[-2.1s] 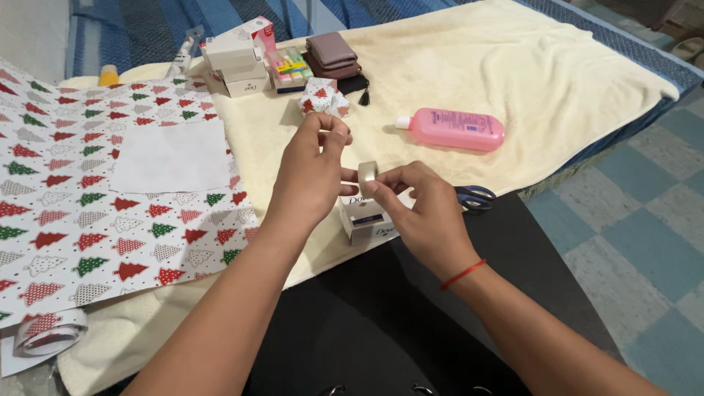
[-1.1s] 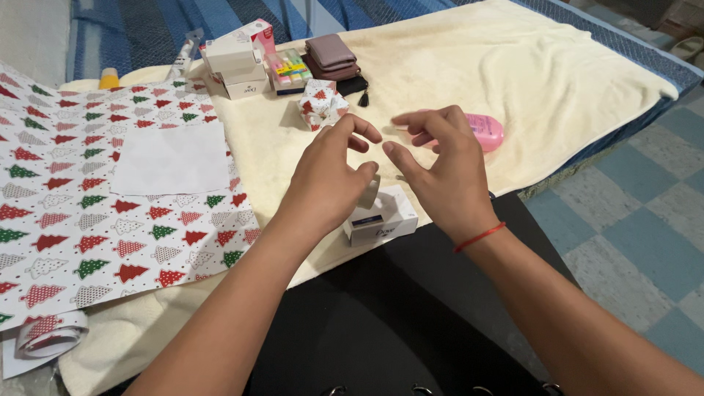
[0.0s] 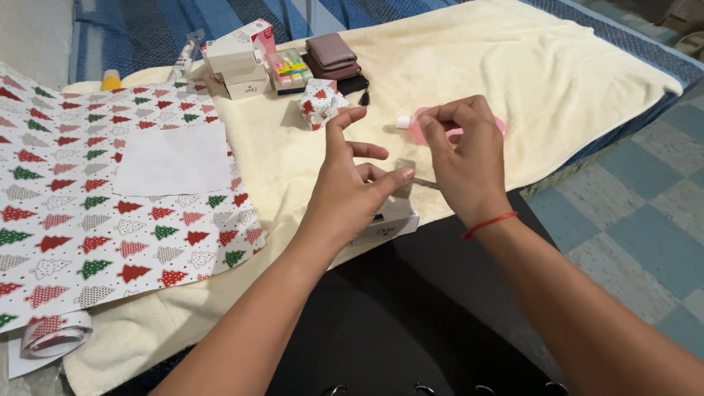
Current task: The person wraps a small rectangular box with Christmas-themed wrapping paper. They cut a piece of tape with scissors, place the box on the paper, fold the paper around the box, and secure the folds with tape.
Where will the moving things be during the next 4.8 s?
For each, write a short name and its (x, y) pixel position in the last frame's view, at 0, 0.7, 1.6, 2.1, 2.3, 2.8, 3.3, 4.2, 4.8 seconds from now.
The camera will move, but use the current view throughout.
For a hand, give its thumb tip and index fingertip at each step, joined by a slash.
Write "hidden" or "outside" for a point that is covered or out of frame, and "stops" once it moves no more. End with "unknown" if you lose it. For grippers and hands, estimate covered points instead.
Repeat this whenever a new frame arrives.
roll of clear tape: (404, 178) (437, 178) (445, 170) (441, 170) (439, 171) (436, 171) (429, 169) (425, 172) (425, 173)
scissors with dark blue handles: (431, 185) (431, 185) (431, 185) (431, 185) (431, 185) (431, 185) (431, 185) (479, 179) (515, 147)
left hand: (410, 172)/(361, 111) (442, 163)/(424, 141) (447, 149)/(438, 146) (440, 153)/(430, 145) (441, 152)/(432, 142) (437, 153)/(437, 152) (430, 152)/(433, 147) stops
right hand: (426, 119)/(423, 120) (452, 115)/(460, 115) (442, 133)/(447, 134) (444, 134)/(454, 114) (450, 134)/(467, 115) (450, 136)/(469, 116) (463, 203)/(462, 200) (496, 207)/(493, 192) (521, 160)/(519, 160)

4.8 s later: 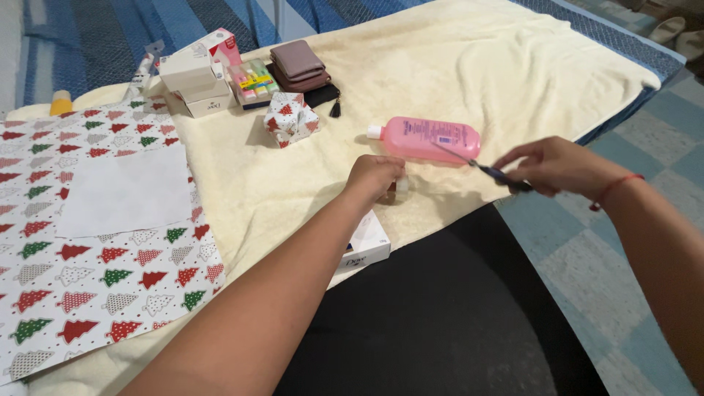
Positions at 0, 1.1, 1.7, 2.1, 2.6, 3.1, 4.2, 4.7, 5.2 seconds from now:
roll of clear tape: (399, 189) (398, 188) (397, 187) (387, 177) (389, 176) (402, 183) (422, 193) stops
scissors with dark blue handles: (488, 171) (446, 160) (446, 162) (441, 180) (432, 212) stops
left hand: (400, 170)/(404, 166) (398, 172)/(402, 167) (397, 169)/(402, 166) (387, 157)/(392, 149) (392, 156)/(365, 130) (404, 160)/(381, 132) (427, 172)/(423, 170) stops
right hand: (498, 177)/(496, 175) (454, 152)/(462, 167) (463, 157)/(452, 162) (451, 179)/(449, 184) (430, 187)/(429, 183) (425, 146)/(432, 145) (428, 147)/(432, 145) (429, 145)/(433, 149) (422, 150)/(438, 127)

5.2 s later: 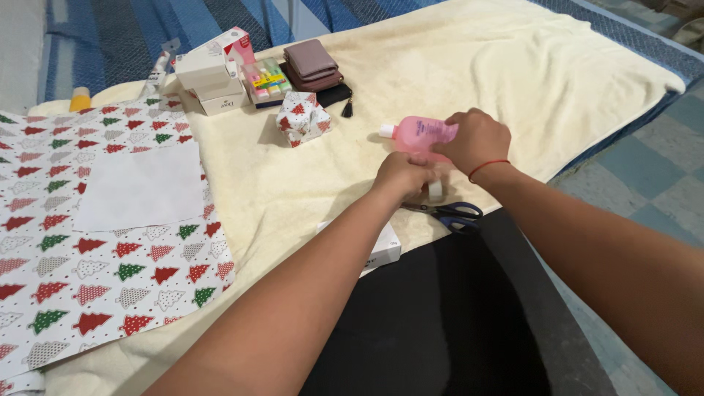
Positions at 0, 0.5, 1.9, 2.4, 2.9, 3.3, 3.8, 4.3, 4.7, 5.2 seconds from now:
roll of clear tape: (435, 189) (434, 192) (426, 189) (425, 188) (425, 187) (424, 188) (420, 188) (418, 181) (423, 176) (432, 178)
scissors with dark blue handles: (443, 213) (443, 213) (495, 165) (483, 165) (481, 166) (483, 166) (482, 165) (473, 198) (463, 224) (463, 224)
left hand: (436, 174)/(432, 168) (436, 176)/(431, 168) (428, 179)/(427, 173) (427, 179)/(428, 173) (427, 176)/(426, 173) (424, 173)/(425, 174) (418, 168)/(419, 179) (418, 159)/(419, 150) (420, 158)/(409, 133) (430, 162)/(419, 131)
right hand: (432, 151)/(449, 127) (446, 149)/(457, 133) (509, 157)/(511, 175) (497, 158)/(496, 172) (497, 162)/(492, 171) (501, 160)/(492, 168) (497, 158)/(495, 170) (488, 195)/(481, 195) (465, 150)/(458, 150) (453, 148)/(449, 164)

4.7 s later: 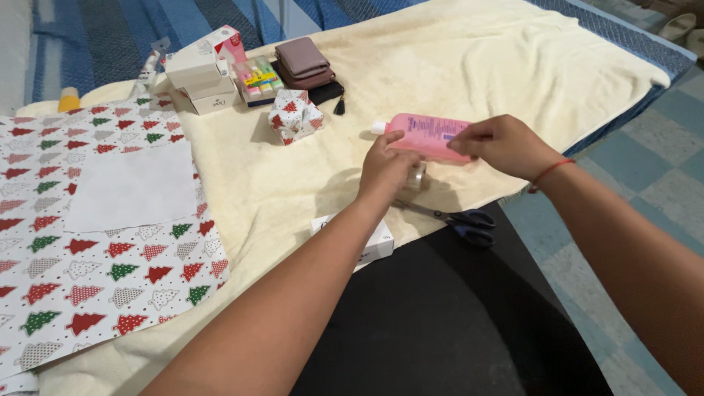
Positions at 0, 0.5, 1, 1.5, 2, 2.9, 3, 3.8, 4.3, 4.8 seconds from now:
roll of clear tape: (418, 174) (427, 175) (438, 176) (443, 179) (451, 186) (445, 183) (443, 185) stops
scissors with dark blue handles: (456, 220) (456, 220) (456, 220) (456, 220) (456, 220) (456, 220) (459, 220) (505, 228) (533, 168) (500, 164)
left hand: (415, 155)/(404, 131) (425, 159)/(414, 129) (439, 161)/(399, 125) (440, 164)/(417, 157) (450, 171)/(430, 157) (440, 173)/(430, 160) (440, 172)/(436, 160) (438, 173)/(442, 175) stops
right hand: (460, 147)/(453, 147) (448, 145)/(445, 161) (452, 142)/(457, 144) (459, 140)/(462, 141) (445, 150)/(452, 150) (473, 214)/(468, 206) (473, 232)/(464, 209) (529, 248)/(523, 229) (558, 162)/(554, 168) (518, 152)/(523, 169)

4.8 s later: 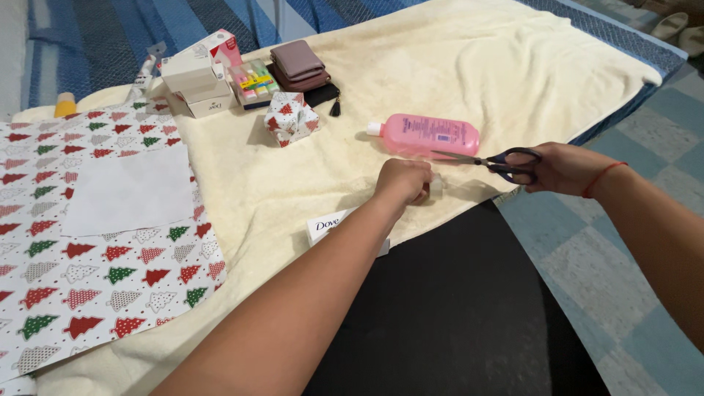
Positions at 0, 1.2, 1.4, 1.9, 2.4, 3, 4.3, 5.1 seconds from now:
roll of clear tape: (435, 186) (428, 190) (421, 176) (422, 167) (447, 176) (452, 179) stops
scissors with dark blue handles: (493, 163) (485, 169) (480, 183) (464, 217) (464, 217) (464, 217) (464, 217) (557, 194)
left hand: (430, 174)/(434, 173) (425, 175)/(427, 179) (420, 161)/(416, 153) (422, 152)/(410, 126) (442, 172)/(435, 131) (447, 172)/(398, 131) (449, 169)/(447, 169) (445, 175)/(448, 167)
right hand: (510, 151)/(516, 168) (503, 161)/(510, 179) (496, 181)/(489, 188) (468, 183)/(474, 188) (470, 145)/(460, 155) (474, 131)/(478, 136) (477, 185)/(470, 184) (575, 196)/(568, 190)

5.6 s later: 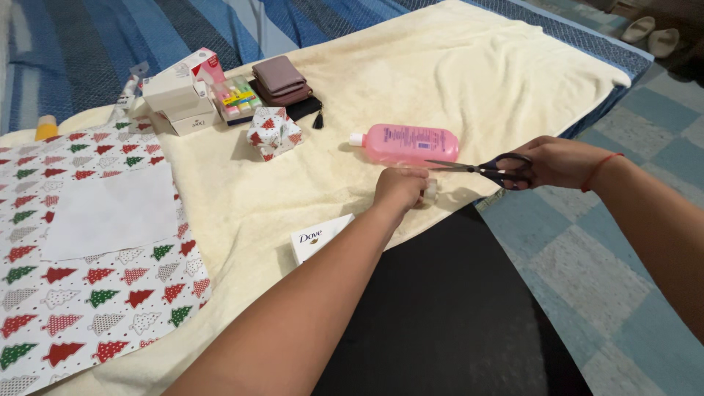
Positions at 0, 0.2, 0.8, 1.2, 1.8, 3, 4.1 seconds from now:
roll of clear tape: (429, 190) (429, 189) (430, 191) (433, 188) (261, 181) (205, 226) (205, 226)
scissors with dark blue handles: (484, 168) (481, 168) (481, 170) (482, 172) (430, 228) (424, 241) (424, 241)
left hand: (425, 184)/(429, 176) (425, 184)/(429, 176) (425, 184)/(429, 176) (427, 179)/(432, 179) (261, 176)/(234, 117) (389, 269)/(365, 205) (381, 278)/(348, 221)
right hand: (502, 156)/(500, 174) (498, 159)/(494, 172) (497, 166)/(492, 173) (499, 167)/(493, 175) (447, 243)/(444, 226) (589, 323)/(584, 335) (461, 195)/(453, 188)

